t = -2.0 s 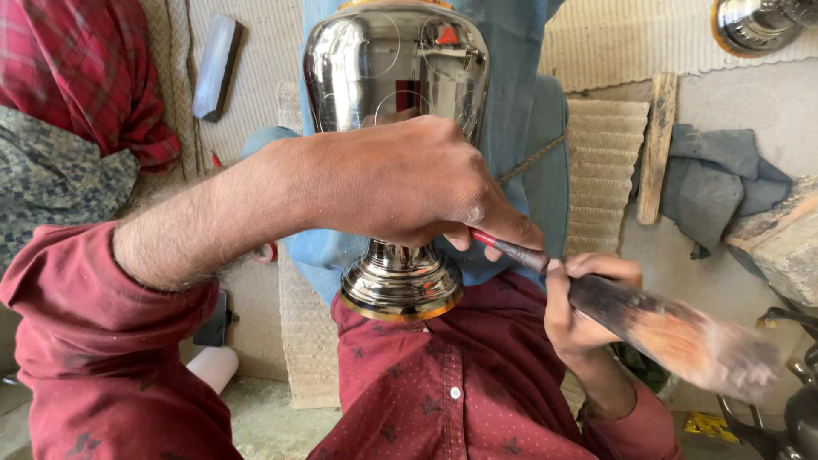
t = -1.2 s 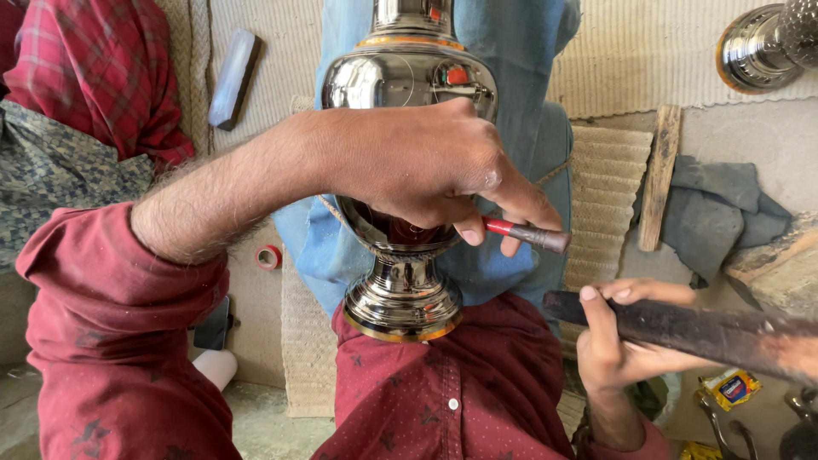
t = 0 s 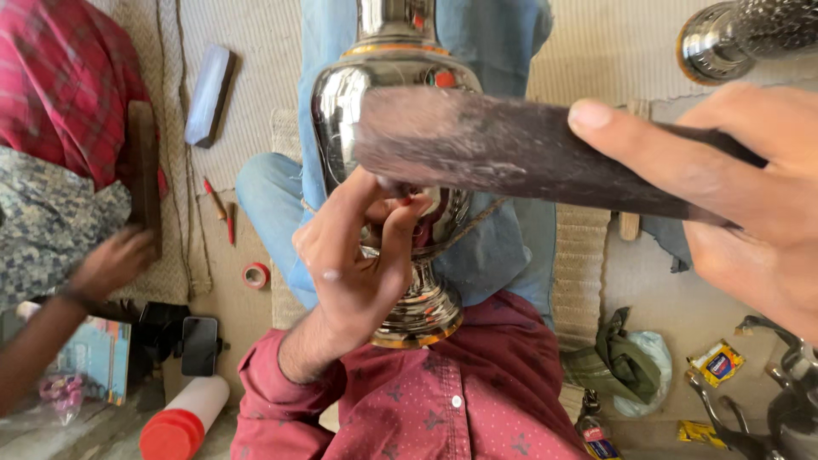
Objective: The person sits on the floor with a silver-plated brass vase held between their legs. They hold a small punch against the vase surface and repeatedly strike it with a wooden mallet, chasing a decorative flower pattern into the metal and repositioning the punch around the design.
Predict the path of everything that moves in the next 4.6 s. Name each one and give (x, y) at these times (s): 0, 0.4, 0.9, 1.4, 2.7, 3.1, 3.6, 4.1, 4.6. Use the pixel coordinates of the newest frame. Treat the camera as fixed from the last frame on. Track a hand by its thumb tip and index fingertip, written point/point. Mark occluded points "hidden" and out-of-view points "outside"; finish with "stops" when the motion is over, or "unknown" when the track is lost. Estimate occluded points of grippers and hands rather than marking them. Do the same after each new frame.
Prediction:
small metal punch with red band: (400, 194) (406, 191) (413, 186) (419, 182) (562, 236) (481, 214) (518, 225) (560, 237) (590, 271)
dark wooden mallet stick: (550, 156) (543, 199) (517, 161) (564, 139) (613, 238) (613, 195) (616, 230) (696, 210) (632, 267)
left hand: (408, 194)/(390, 166) (399, 222)/(340, 207) (398, 218)/(333, 206) (428, 194)/(407, 171) (517, 241)/(587, 210) (492, 226)/(483, 192) (488, 242)/(489, 206) (531, 253)/(589, 206) (537, 269)/(627, 250)
right hand: (679, 199)/(612, 113) (734, 232)/(571, 163) (749, 202)/(634, 136) (716, 187)/(639, 92) (609, 275)/(659, 238) (675, 246)/(719, 207) (747, 266)/(737, 202) (705, 282)/(748, 207) (641, 302)/(675, 294)

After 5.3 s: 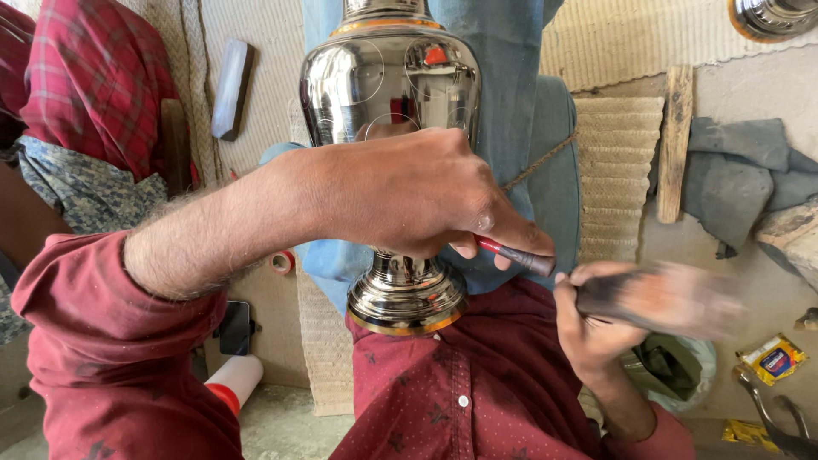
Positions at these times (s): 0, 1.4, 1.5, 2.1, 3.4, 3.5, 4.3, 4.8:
small metal punch with red band: (504, 250) (493, 183) (488, 191) (476, 258) (463, 210) (456, 207) (392, 203) (374, 161)
dark wooden mallet stick: (654, 300) (687, 242) (690, 233) (629, 285) (610, 216) (724, 176) (553, 150) (466, 171)
left hand: (477, 255)/(566, 251) (470, 213)/(538, 157) (461, 219)/(530, 169) (448, 270)/(533, 264) (446, 226)/(507, 188) (445, 225)/(489, 181) (405, 205)/(397, 170) (393, 229)/(344, 205)
right hand: (564, 274)/(582, 274) (583, 261)/(687, 243) (588, 260)/(697, 245) (578, 278)/(627, 282) (609, 254)/(696, 195) (623, 245)/(704, 174) (692, 202)/(692, 94) (681, 239)/(570, 142)

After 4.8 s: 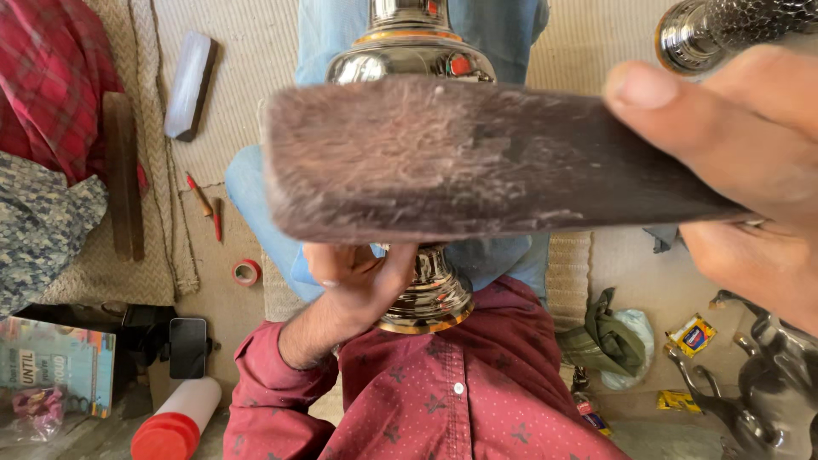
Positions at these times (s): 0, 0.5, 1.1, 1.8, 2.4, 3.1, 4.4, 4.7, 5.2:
small metal punch with red band: (413, 150) (394, 109) (489, 127) (443, 105) (376, 161) (462, 79) hidden (496, 90) (500, 95)
dark wooden mallet stick: (492, 160) (653, 207) (743, 143) (668, 32) (504, 63) (627, 50) (567, 60) (655, 61) (712, 79)
left hand: (408, 220)/(366, 198) (422, 137)/(386, 62) (468, 157)/(529, 74) (436, 128)/(454, 64) (406, 169)/(346, 148) (454, 96)/(464, 14) (434, 102)/(402, 54) (477, 118)/(526, 36) (471, 132)/(545, 46)
right hand: (677, 208)/(603, 127) (489, 232)/(592, 156) (636, 196)/(739, 140) (664, 143)/(687, 25) (716, 56)/(564, 15) (643, 129)/(695, 23) (732, 93)/outside (670, 148)/(703, 50) (631, 163)/(726, 78)

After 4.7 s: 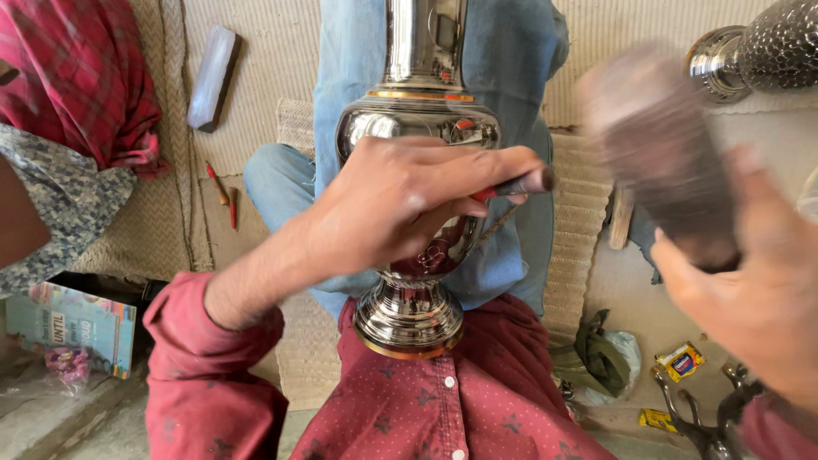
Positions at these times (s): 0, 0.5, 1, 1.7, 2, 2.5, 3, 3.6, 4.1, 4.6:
small metal punch with red band: (496, 190) (498, 197) (433, 176) (399, 195) (398, 187) (432, 177) (491, 192) (506, 250) (516, 206) (506, 196)
dark wooden mallet stick: (665, 156) (720, 181) (578, 147) (508, 147) (496, 78) (555, 91) (671, 153) (688, 313) (678, 254) (651, 220)
left hand: (476, 207)/(528, 153) (469, 219)/(544, 168) (436, 178)/(444, 122) (415, 204)/(359, 186) (425, 192)/(380, 170) (442, 192)/(428, 159) (467, 211)/(503, 168) (475, 258)/(562, 246) (484, 226)/(574, 200) (471, 209)/(564, 170)
right hand: (669, 237)/(709, 164) (631, 239)/(730, 189) (685, 188)/(683, 93) (651, 163)/(562, 106) (678, 125)/(595, 62) (692, 177)/(656, 102) (660, 230)/(687, 163) (572, 271)/(604, 264) (585, 257)/(662, 248) (609, 240)/(665, 217)

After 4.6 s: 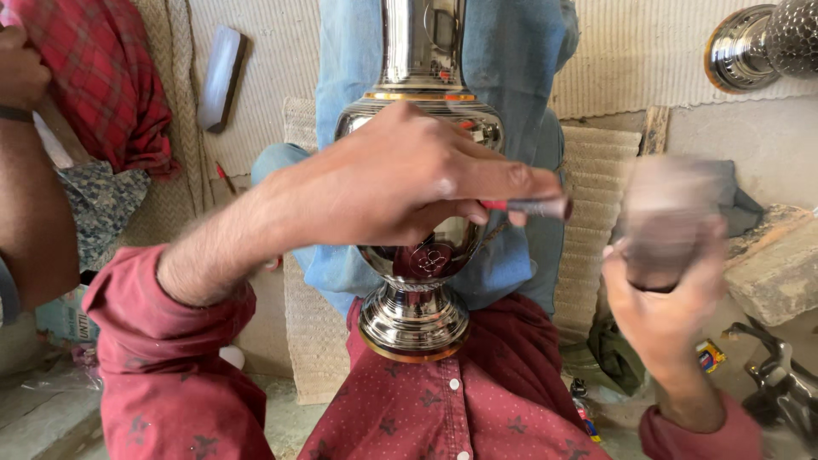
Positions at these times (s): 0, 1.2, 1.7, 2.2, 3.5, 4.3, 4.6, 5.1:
small metal punch with red band: (509, 206) (384, 185) (373, 183) hidden (512, 208) (419, 180) (444, 181) (499, 186)
dark wooden mallet stick: (667, 224) (520, 116) (531, 110) (465, 127) (731, 261) (623, 102) (579, 126) (622, 178)
left hand: (473, 218)/(570, 180) (411, 190)/(364, 171) (415, 192)/(348, 176) (415, 197)/(346, 171) (463, 226)/(549, 184) (446, 186)/(402, 157) (455, 191)/(432, 155) (485, 207)/(526, 157)
right hand: (622, 244)/(683, 221) (746, 158)/(619, 108) (690, 172)/(615, 96) (667, 166)/(624, 68) (649, 237)/(689, 233) (676, 182)/(673, 75) (700, 199)/(672, 105) (674, 227)/(717, 146)

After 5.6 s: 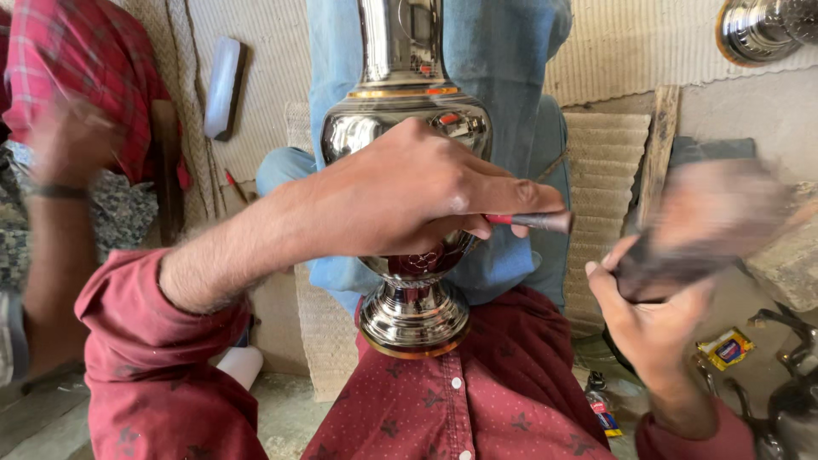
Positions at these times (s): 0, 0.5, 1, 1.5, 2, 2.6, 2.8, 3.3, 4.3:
small metal punch with red band: (511, 220) (520, 218) (515, 223) (456, 180) (470, 223) (482, 217) (476, 229) (458, 196) (345, 192)
dark wooden mallet stick: (697, 233) (636, 253) (621, 259) (654, 220) (695, 239) (649, 255) (710, 332) (719, 212) (421, 68)
left hand: (474, 227)/(564, 199) (486, 241)/(591, 223) (481, 241)/(584, 226) (448, 218)/(488, 161) (438, 235)/(513, 209) (456, 241)/(547, 220) (447, 248)/(540, 241) (433, 204)/(492, 166) (381, 204)/(323, 190)
right hand: (597, 262)/(653, 235) (579, 272)/(649, 252) (599, 263)/(663, 260) (603, 253)/(689, 218) (616, 261)/(710, 238) (598, 264)/(670, 253) (610, 263)/(684, 266) (616, 232)/(687, 195) (634, 129)/(521, 71)

